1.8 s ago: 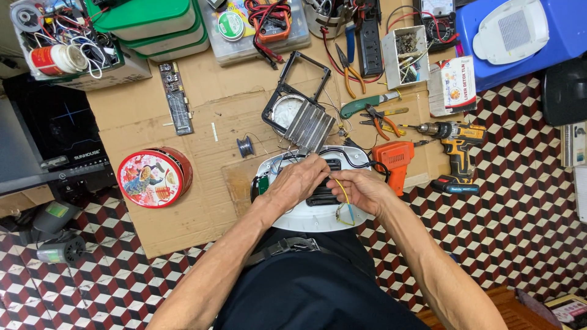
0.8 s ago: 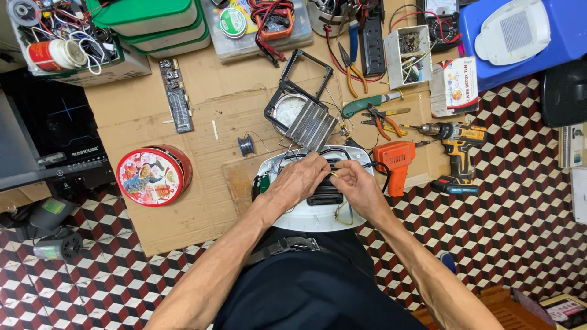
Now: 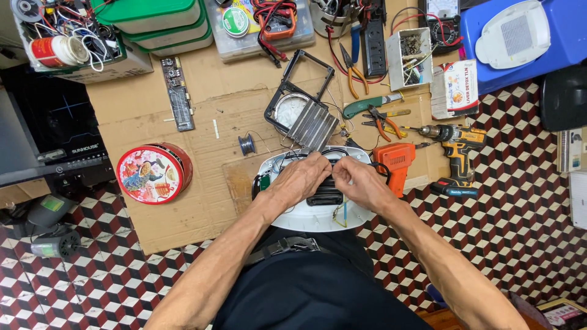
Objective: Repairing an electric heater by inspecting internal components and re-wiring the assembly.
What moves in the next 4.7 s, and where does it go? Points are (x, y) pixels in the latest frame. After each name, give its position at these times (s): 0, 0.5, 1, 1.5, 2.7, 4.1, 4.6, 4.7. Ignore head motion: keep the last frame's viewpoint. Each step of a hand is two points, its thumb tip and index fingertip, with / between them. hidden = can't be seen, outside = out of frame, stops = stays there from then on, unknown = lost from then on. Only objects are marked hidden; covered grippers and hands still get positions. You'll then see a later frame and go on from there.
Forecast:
yellow wire: (338, 209) (341, 201) (342, 204) (347, 206) (335, 186) (388, 162) (371, 169) (380, 176)
left hand: (328, 174)/(323, 170) (325, 175)/(327, 165) (322, 171)/(323, 167) (325, 166)/(321, 167) (323, 171)/(326, 172) (363, 147)/(362, 146) (360, 157)/(347, 151) (361, 159)/(351, 153)
right hand: (336, 180)/(337, 178) (333, 178)/(332, 176) (333, 174)/(333, 176) (335, 170)/(334, 173) (343, 199)/(342, 189) (411, 175)/(417, 174) (382, 166)/(380, 160) (387, 134)/(387, 128)

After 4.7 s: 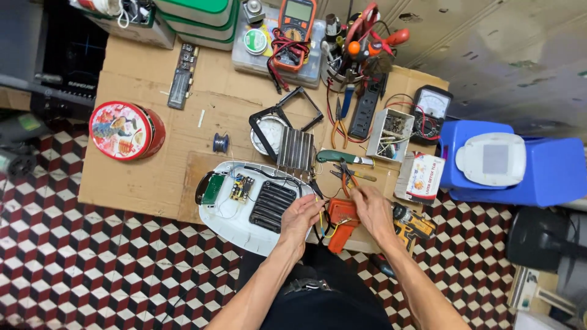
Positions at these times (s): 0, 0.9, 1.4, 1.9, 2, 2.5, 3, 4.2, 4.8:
orange-handled cutting pliers: (349, 180) (362, 170) (347, 201) (354, 195) (351, 202) (340, 213) (339, 211) (341, 205) (344, 203)
left hand: (320, 204)/(316, 197) (326, 184)/(325, 182) (326, 180)/(324, 179) (323, 187)/(324, 183) (321, 190)/(321, 183) (319, 198)/(319, 189) (318, 198)/(317, 190) (321, 198)/(320, 189) (326, 194)/(324, 186)
right hand: (352, 192)/(357, 188) (362, 162)/(352, 159) (342, 195)/(334, 200) (348, 201)/(347, 214) (347, 202)/(346, 213) (335, 211)/(326, 212) (334, 209)/(331, 219) (332, 208)/(333, 217) (336, 207)/(338, 213)

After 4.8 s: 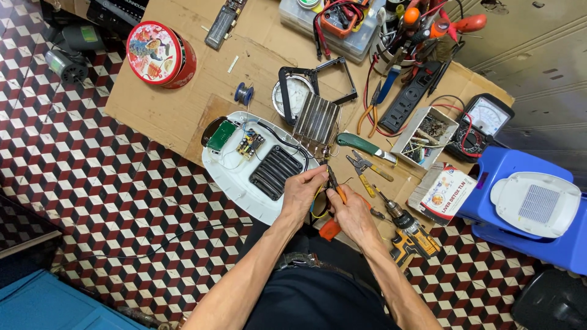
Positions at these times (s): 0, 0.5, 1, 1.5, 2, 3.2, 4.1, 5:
yellow wire: (314, 207) (312, 209) (312, 211) (310, 206) (308, 204) (323, 207) (326, 209) (319, 186)
orange-handled cutting pliers: (337, 188) (337, 188) (337, 187) (332, 186) (332, 185) (390, 171) (379, 166) (379, 166)
red-handled scissors: (431, 7) (431, 7) (431, 7) (431, 7) (431, 7) (431, 7) (431, 7) outside
right hand: (329, 192)/(331, 200) (328, 190)/(329, 202) (327, 187)/(330, 203) (328, 189)/(334, 195) (326, 191)/(331, 198) (382, 177)/(394, 191) (397, 129)/(396, 136) (394, 9)/outside

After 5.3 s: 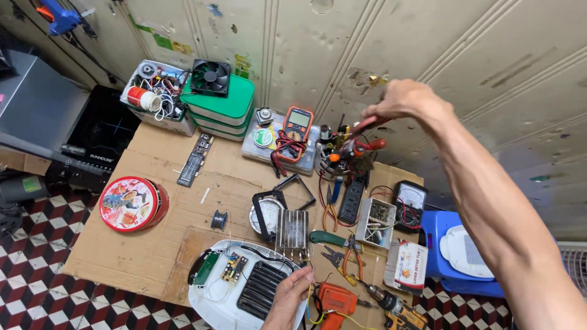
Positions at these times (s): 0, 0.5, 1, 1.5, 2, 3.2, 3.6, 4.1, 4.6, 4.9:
red-handled scissors: (363, 128) (409, 305) outside (330, 324) (338, 325) (335, 326) (335, 327) (334, 325) stops
right hand: (364, 114)/(389, 116) (382, 329)/(390, 315) outside (318, 327)/outside (334, 325)/outside outside outside outside outside outside

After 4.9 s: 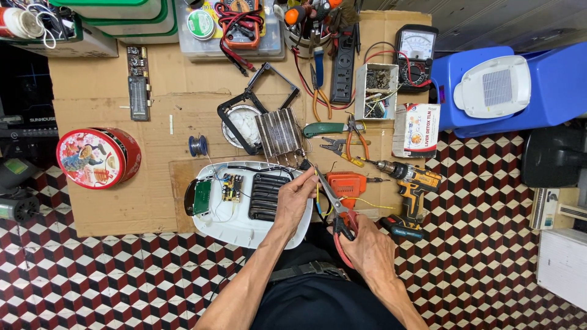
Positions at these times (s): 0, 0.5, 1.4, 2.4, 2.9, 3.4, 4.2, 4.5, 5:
yellow wire: (320, 206) (319, 198) hidden hidden hidden hidden (295, 156) (295, 157) (292, 151)
red-handled scissors: (339, 215) (359, 198) (364, 109) stops
finned metal heating element: (278, 133) (278, 133) (277, 126) (279, 139) (251, 127) (226, 115) (247, 122) (227, 115) (227, 115)
black plastic holder frame: (244, 122) (244, 122) (244, 122) (248, 118) (241, 121) (228, 125) (236, 127) hidden hidden
left hand: (316, 179)/(315, 169) (311, 177)/(314, 168) (311, 184)/(318, 183) (237, 101)/(230, 110) (226, 110)/(234, 108) (218, 108)/(233, 114) (225, 125)/(224, 115) (236, 139)/(242, 127) (276, 153)/(281, 147)
right hand: (331, 229)/(358, 227) (346, 209)/(364, 214) (260, 147)/(301, 113) (261, 157)/(308, 131) (237, 149)/(282, 110) (227, 139)/(250, 95) (286, 156)/(292, 140) (288, 159)/(293, 150) (291, 156)/(291, 154)

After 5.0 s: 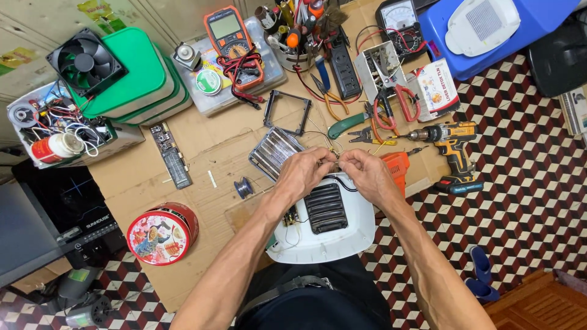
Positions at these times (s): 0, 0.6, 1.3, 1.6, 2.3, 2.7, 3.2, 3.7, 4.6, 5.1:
yellow wire: (343, 159) (346, 166) (348, 167) (348, 167) (344, 165) (342, 163) (341, 163) (339, 159) (350, 146) (349, 144)

